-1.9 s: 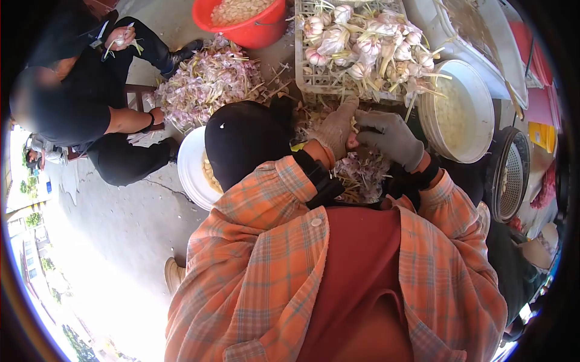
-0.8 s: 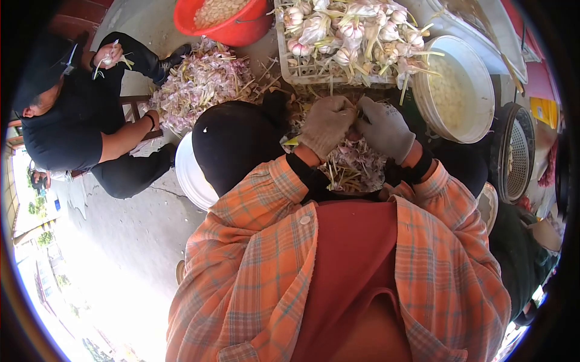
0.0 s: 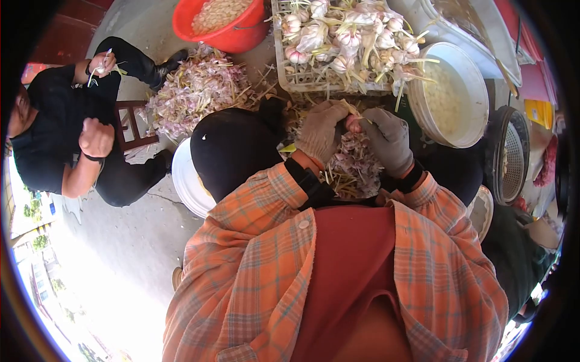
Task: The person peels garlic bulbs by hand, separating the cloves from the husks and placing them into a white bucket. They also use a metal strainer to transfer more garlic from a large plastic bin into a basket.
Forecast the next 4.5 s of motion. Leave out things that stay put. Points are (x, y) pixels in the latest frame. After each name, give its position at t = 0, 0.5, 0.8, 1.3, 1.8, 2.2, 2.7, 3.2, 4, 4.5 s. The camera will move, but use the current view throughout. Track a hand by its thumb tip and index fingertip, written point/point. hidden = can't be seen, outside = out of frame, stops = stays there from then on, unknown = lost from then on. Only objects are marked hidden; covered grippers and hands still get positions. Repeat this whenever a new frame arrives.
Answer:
left hand: (343, 108)/(350, 111) (360, 118)/(364, 125) (362, 130)/(362, 126) (350, 126)/(354, 123) (372, 121)/(372, 117) (360, 125)/(359, 118) (353, 125)/(349, 118) (350, 117)/(348, 111) (341, 117)/(344, 119) (324, 110)/(332, 108)
right hand: (364, 122)/(369, 120) (365, 127)/(366, 117) (362, 134)/(365, 127) (365, 122)/(366, 118) (365, 131)/(363, 117) (358, 127)/(358, 126) (353, 124)/(354, 123) (348, 128)/(349, 129) (356, 135)/(356, 134) (350, 134)/(352, 133)

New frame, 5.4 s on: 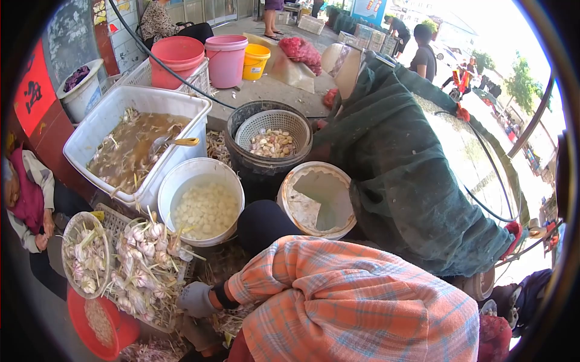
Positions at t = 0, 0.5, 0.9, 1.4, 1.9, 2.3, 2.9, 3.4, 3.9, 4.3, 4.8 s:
pink garlic bulb: hidden hidden hidden hidden hidden (172, 314) (182, 311) (187, 309) (181, 304) (182, 307) (194, 313)
left hand: (201, 317)/(194, 310) (194, 317)/(187, 310) (195, 307)/(184, 302) (188, 309)/(186, 307) (190, 310)/(188, 309) (170, 317)/(171, 311) (182, 313)/(174, 305) (186, 309)/(185, 303) (181, 311)/(177, 302) (180, 313)/(177, 303) (183, 312)/(188, 308)
right hand: (193, 311)/(190, 306) (183, 302)/(184, 299) (172, 292)/(176, 290) (186, 307)/(187, 300) (187, 307)/(186, 301) (168, 305)/(170, 309) (183, 306)/(178, 303) (181, 298)/(185, 297) (175, 290)/(178, 295) (179, 279)/(179, 277) (187, 308)/(178, 307)

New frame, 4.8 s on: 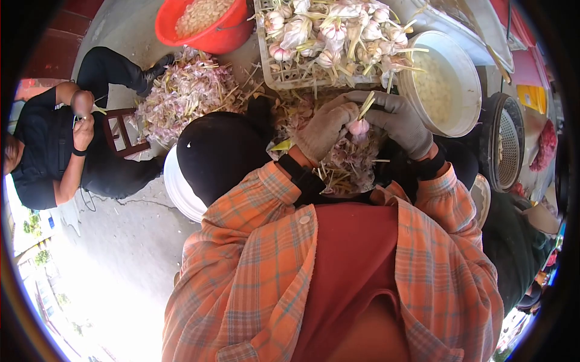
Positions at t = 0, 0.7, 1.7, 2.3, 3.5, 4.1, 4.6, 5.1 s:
pink garlic bulb: (359, 127) (356, 112) (363, 108) (359, 111) hidden (353, 115) (348, 121) (349, 119)
left hand: (352, 110)/(360, 116) (360, 112)/(363, 119) (361, 114)/(363, 96) (365, 121)/(368, 109) (339, 102)/(350, 116) (342, 96)/(351, 108) (341, 97)/(347, 113) (346, 103)/(352, 112)
right hand: (366, 117)/(354, 100) (372, 106)/(370, 107) (378, 93)/(376, 102) (371, 101)/(365, 102) (352, 111)/(351, 110) (364, 98)/(355, 104) (357, 111)/(353, 106) (377, 99)/(368, 98)

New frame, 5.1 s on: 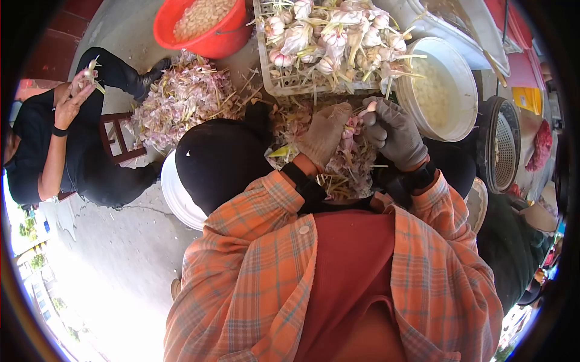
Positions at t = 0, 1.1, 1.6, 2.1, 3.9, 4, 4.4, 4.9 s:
pink garlic bulb: (352, 126) (361, 116) hidden hidden hidden hidden (362, 120) (356, 123)
left hand: (349, 110)/(354, 120) (358, 117)/(363, 115) (363, 123)/(364, 125) (366, 125)/(365, 133) (366, 131)/(366, 137) (359, 129)/(363, 134) (358, 122)/(359, 125) (357, 123)/(357, 124)
right hand: (379, 106)/(370, 106) (368, 121)/(370, 115) (368, 138)/(370, 126) (361, 144)/(365, 134) (362, 116)/(368, 116) (375, 103)/(368, 117) (376, 109)/(364, 114) (361, 125)/(361, 118)

